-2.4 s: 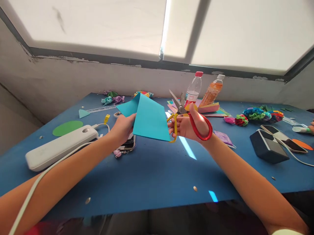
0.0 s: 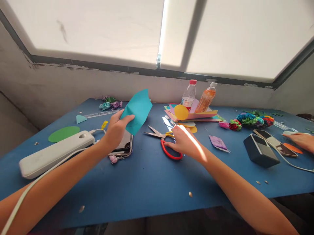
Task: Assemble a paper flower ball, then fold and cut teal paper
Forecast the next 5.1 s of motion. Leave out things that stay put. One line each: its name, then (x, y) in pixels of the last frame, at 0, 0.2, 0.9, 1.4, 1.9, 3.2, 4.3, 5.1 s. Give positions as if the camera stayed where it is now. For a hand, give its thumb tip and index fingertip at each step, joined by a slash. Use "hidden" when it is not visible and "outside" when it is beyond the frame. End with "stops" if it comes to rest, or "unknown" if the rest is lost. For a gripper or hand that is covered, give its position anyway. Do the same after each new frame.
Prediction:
teal paper sheet: (137, 111) (145, 118) (178, 184) (164, 166) (166, 160) (168, 161) (166, 164) (165, 164)
left hand: (136, 114)/(136, 115) (143, 128)/(144, 126) (144, 181)/(165, 176) (161, 172)/(153, 184) (162, 162)/(158, 157) (156, 179)/(167, 169) (155, 184)/(150, 189) (148, 186)/(150, 183)
right hand: (164, 141)/(169, 133) (166, 127)/(168, 109) (192, 178)/(182, 174) (185, 171)/(182, 164) (176, 182)/(166, 171) (181, 188)/(166, 179) (176, 202)/(166, 184) (178, 202)/(166, 187)

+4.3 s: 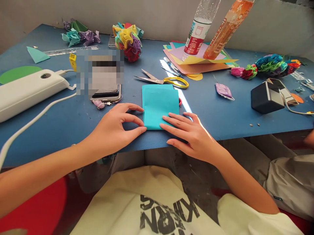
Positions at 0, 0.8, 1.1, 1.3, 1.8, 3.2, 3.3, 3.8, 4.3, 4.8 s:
left hand: (147, 126)/(143, 130) (139, 127)/(142, 125) (143, 124)/(142, 130) (142, 124)/(143, 131) (152, 139)/(161, 128) (158, 146)/(161, 131) (159, 147)/(161, 131) (162, 147)/(161, 130) (161, 145)/(161, 130) (158, 145)/(157, 130)
right hand: (169, 140)/(160, 127) (171, 140)/(160, 129) (175, 132)/(161, 127) (171, 129)/(161, 126) (167, 124)/(159, 124) (165, 126)/(161, 124) (165, 126)/(161, 124) (165, 124)/(161, 123) (165, 131)/(163, 127) (160, 149)/(162, 134)

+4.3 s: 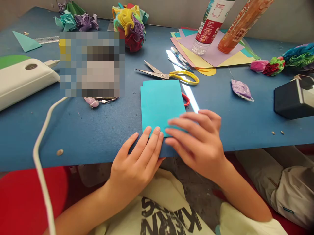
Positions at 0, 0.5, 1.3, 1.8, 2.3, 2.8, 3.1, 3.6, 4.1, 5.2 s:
left hand: (163, 154)/(163, 136) (159, 155)/(159, 137) (161, 160)/(160, 143) (161, 158)/(160, 143) (159, 157)/(158, 143) (156, 155)/(158, 141) (158, 155)/(159, 140) (139, 156)/(149, 142) (147, 149)/(153, 137) (112, 129)/(124, 131)
right hand: (168, 140)/(166, 133) (161, 164)/(165, 142) (169, 153)/(163, 143) (171, 152)/(162, 141) (169, 153)/(162, 141) (169, 155)/(161, 142) (167, 158)/(162, 142) (196, 147)/(192, 137) (180, 131)/(175, 110) (170, 150)/(162, 124)

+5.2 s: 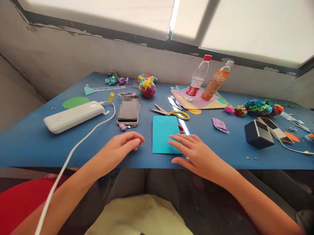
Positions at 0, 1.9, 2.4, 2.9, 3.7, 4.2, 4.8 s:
teal paper sheet: (166, 134) (143, 108) (129, 82) (125, 79) (141, 89) (106, 43) (129, 59)
scissors with red and yellow handles: (171, 114) hidden (172, 119) (182, 98) (178, 107) (168, 116) (165, 114)
left hand: (143, 141)/(145, 144) (140, 107)/(147, 102) (132, 83)/(135, 86) (122, 78)/(125, 79) (152, 104)/(151, 113) (136, 87)/(135, 92) (146, 98)/(146, 111)

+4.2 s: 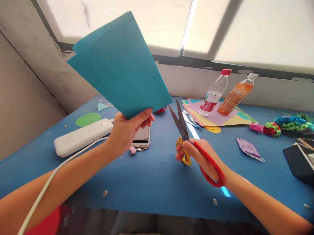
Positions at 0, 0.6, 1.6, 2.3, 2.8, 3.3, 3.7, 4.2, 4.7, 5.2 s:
teal paper sheet: (123, 67) (147, 82) (146, 89) (148, 92) (151, 93) (166, 83) (172, 75) (170, 91) (174, 83) (173, 84)
scissors with red and yellow handles: (189, 144) (190, 146) (190, 147) (188, 147) (188, 145) (186, 141) (182, 134) (182, 140) (184, 142) (184, 143)
left hand: (153, 111)/(150, 116) (165, 125)/(164, 140) (170, 131)/(162, 145) (168, 131)/(159, 144) (167, 131)/(156, 142) (172, 108)/(170, 125) (168, 111)/(161, 122) (174, 121)/(166, 136) (173, 122)/(165, 134) (175, 123)/(165, 132)
right hand: (183, 141)/(181, 156) (209, 161)/(170, 154) (209, 154)/(173, 159) (204, 151)/(181, 163) (202, 150)/(185, 163) (196, 140)/(177, 158) (199, 132)/(163, 146) (201, 137)/(165, 151) (205, 140)/(166, 156) (204, 142)/(174, 166)

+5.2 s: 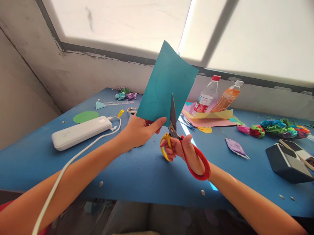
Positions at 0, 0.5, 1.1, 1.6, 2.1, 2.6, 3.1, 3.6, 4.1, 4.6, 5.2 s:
teal paper sheet: (167, 85) (168, 82) (169, 82) (169, 82) (166, 87) (167, 88) (177, 83) (178, 95) (182, 88) (184, 87) (185, 84)
scissors with red and yellow handles: (176, 136) (175, 137) (177, 137) (177, 138) (177, 138) (173, 133) (169, 113) (170, 122) (172, 121) stops
left hand: (168, 119)/(159, 127) (169, 119)/(159, 128) (167, 120)/(158, 129) (168, 120)/(158, 130) (165, 121)/(155, 131) (162, 106)/(155, 117) (162, 94)/(157, 100) (165, 96)/(157, 107) (165, 95)/(159, 110) (166, 95)/(161, 111) (167, 94)/(159, 110)
right hand: (192, 133)/(166, 158) (194, 134)/(161, 150) (193, 137)/(168, 154) (188, 138)/(167, 154) (190, 140)/(171, 155) (181, 130)/(165, 145) (168, 105)/(159, 120) (181, 112)/(156, 130) (186, 113)/(159, 133) (190, 113)/(163, 134) (190, 110)/(162, 131)

